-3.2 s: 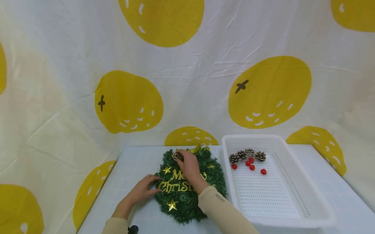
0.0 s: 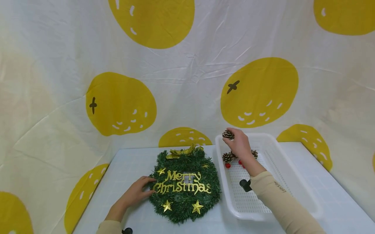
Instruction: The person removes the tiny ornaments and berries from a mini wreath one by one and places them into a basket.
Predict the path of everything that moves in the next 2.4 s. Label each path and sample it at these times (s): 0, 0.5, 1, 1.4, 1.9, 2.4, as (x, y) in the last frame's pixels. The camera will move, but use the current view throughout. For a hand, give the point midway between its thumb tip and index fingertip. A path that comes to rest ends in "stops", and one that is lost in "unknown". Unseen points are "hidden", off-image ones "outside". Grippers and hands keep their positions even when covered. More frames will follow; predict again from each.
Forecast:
small white-tipped pine cone: (228, 135) (237, 140) (240, 148) (240, 150) (241, 153) hidden
right hand: (225, 134) (236, 141) (240, 149) (240, 152) (241, 155) unknown

